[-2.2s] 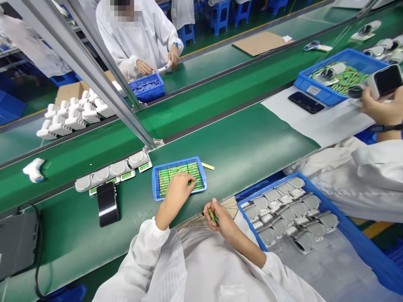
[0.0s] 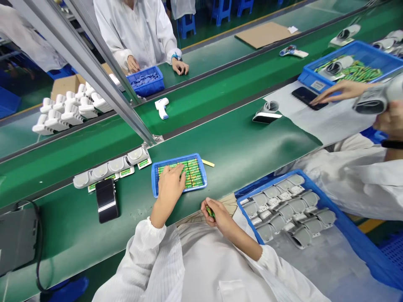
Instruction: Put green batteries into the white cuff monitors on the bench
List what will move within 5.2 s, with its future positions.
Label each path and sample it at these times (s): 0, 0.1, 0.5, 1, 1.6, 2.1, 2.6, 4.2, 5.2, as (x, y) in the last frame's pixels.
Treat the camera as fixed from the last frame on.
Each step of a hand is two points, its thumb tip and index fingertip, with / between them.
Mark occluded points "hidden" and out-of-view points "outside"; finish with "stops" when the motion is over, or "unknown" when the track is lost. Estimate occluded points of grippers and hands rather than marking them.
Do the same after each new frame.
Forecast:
left hand: (184, 172)/(185, 165) (183, 172)/(184, 165) (213, 213)/(213, 209) (205, 207)/(211, 207) (194, 183)/(196, 182) (204, 202)/(203, 203) (202, 213)/(206, 211) (158, 193)/(161, 190) (158, 190)/(163, 193)

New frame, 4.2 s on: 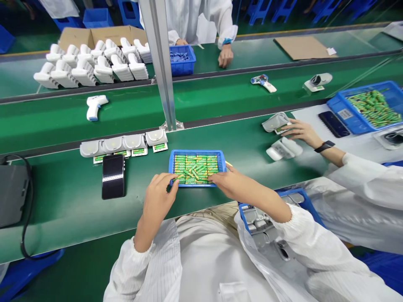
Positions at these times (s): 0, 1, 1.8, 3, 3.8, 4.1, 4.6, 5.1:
left hand: (176, 180)/(179, 178) (175, 176)/(178, 180) (172, 176)/(179, 180) (162, 172)/(167, 168) (180, 171)/(188, 163) (185, 175)/(187, 175) (177, 171)/(180, 173) (172, 173)/(177, 179)
right hand: (218, 181)/(212, 187) (199, 172)/(197, 170) (193, 176)/(191, 179) (198, 171)/(198, 172) (201, 172)/(194, 175) (194, 179)/(188, 182) (203, 169)/(199, 170) (217, 166)/(212, 170)

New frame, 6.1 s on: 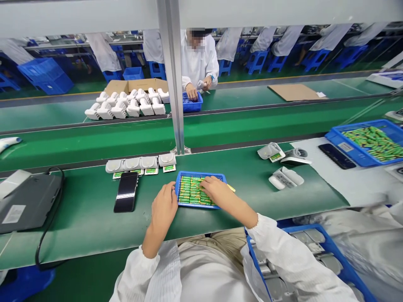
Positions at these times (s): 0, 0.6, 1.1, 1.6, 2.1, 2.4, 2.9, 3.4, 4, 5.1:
left hand: (172, 191)/(175, 184) (172, 192)/(176, 185) (172, 192)/(176, 185) (172, 193)/(176, 185) (172, 193)/(176, 185) (172, 193)/(178, 185) (190, 195)/(196, 188) (193, 178)/(198, 178) (187, 182)/(187, 186) (204, 177)/(212, 175)
right hand: (204, 189)/(202, 189) (197, 192)/(192, 193) (198, 189)/(195, 193) (194, 189)/(189, 191) (188, 191)/(184, 193) (190, 190)/(183, 192) (246, 186)/(242, 182) (245, 191)/(241, 189) stops

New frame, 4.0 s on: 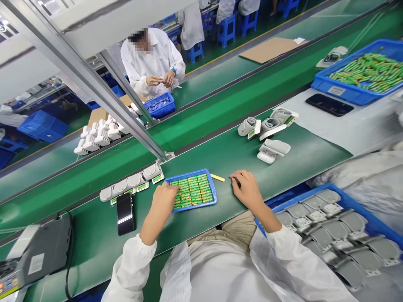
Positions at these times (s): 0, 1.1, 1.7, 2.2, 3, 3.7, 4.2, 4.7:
white cuff monitor: (273, 151) (273, 151) (273, 151) (273, 151) (273, 151) (263, 149) (261, 151) (193, 192)
left hand: (173, 191)/(176, 194) (188, 181)/(197, 175) (186, 179)/(184, 169) (164, 190)/(164, 183) (166, 192)/(167, 184) (163, 194)/(162, 183) (165, 193)/(160, 186) (177, 186)/(197, 181)
right hand: (234, 179)/(230, 178) (234, 180)/(230, 179) (235, 179)/(231, 179) (190, 192)/(192, 198) (187, 190)/(194, 201) (255, 157)/(259, 148) (259, 152)/(270, 147) (213, 180)/(207, 171)

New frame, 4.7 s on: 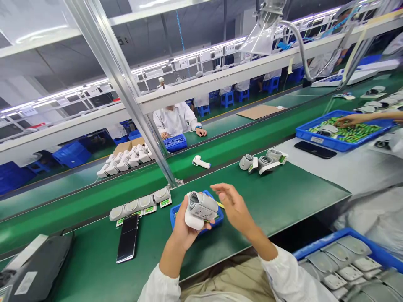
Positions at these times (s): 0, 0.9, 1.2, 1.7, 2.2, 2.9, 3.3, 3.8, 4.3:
thin yellow pry tool: (220, 205) (195, 187) (188, 190) (191, 192) (188, 193) (197, 188) (198, 193) (193, 215) hidden
white cuff monitor: (201, 210) (185, 202) (185, 205) (187, 207) (188, 210) (182, 203) (181, 213) (170, 217) (172, 218)
left hand: (189, 193)/(205, 197) (182, 186)/(193, 186) (184, 192)/(189, 192) (188, 192)/(193, 194) (184, 201)/(191, 198) (180, 195)/(186, 193) (180, 205)/(189, 196) (172, 208)/(171, 207) (175, 212)/(177, 210)
right hand: (218, 193)/(214, 188) (204, 188)/(197, 188) (196, 191)/(187, 190) (197, 189)/(187, 189) (195, 191)/(184, 191) (201, 190)/(198, 189) (198, 196)/(198, 197) (187, 217)/(189, 222) (191, 211)/(184, 213)

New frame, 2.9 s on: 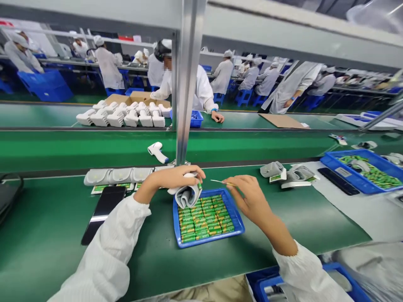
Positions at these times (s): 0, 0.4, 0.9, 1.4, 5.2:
thin yellow pry tool: (222, 182) (223, 188) (202, 213) hidden hidden
white cuff monitor: (187, 192) (181, 203) (165, 203) (166, 204) hidden
white cuff monitor: (273, 171) (273, 171) (273, 171) (273, 171) (278, 162)
left hand: (200, 184)/(204, 183) (195, 197)/(204, 187) (178, 196)/(173, 193) (180, 203)/(179, 198) unknown
right hand: (229, 186)/(223, 184) (223, 192)/(221, 194) (195, 213)/(195, 220) (198, 206)/(189, 206) (275, 174)/(281, 176)

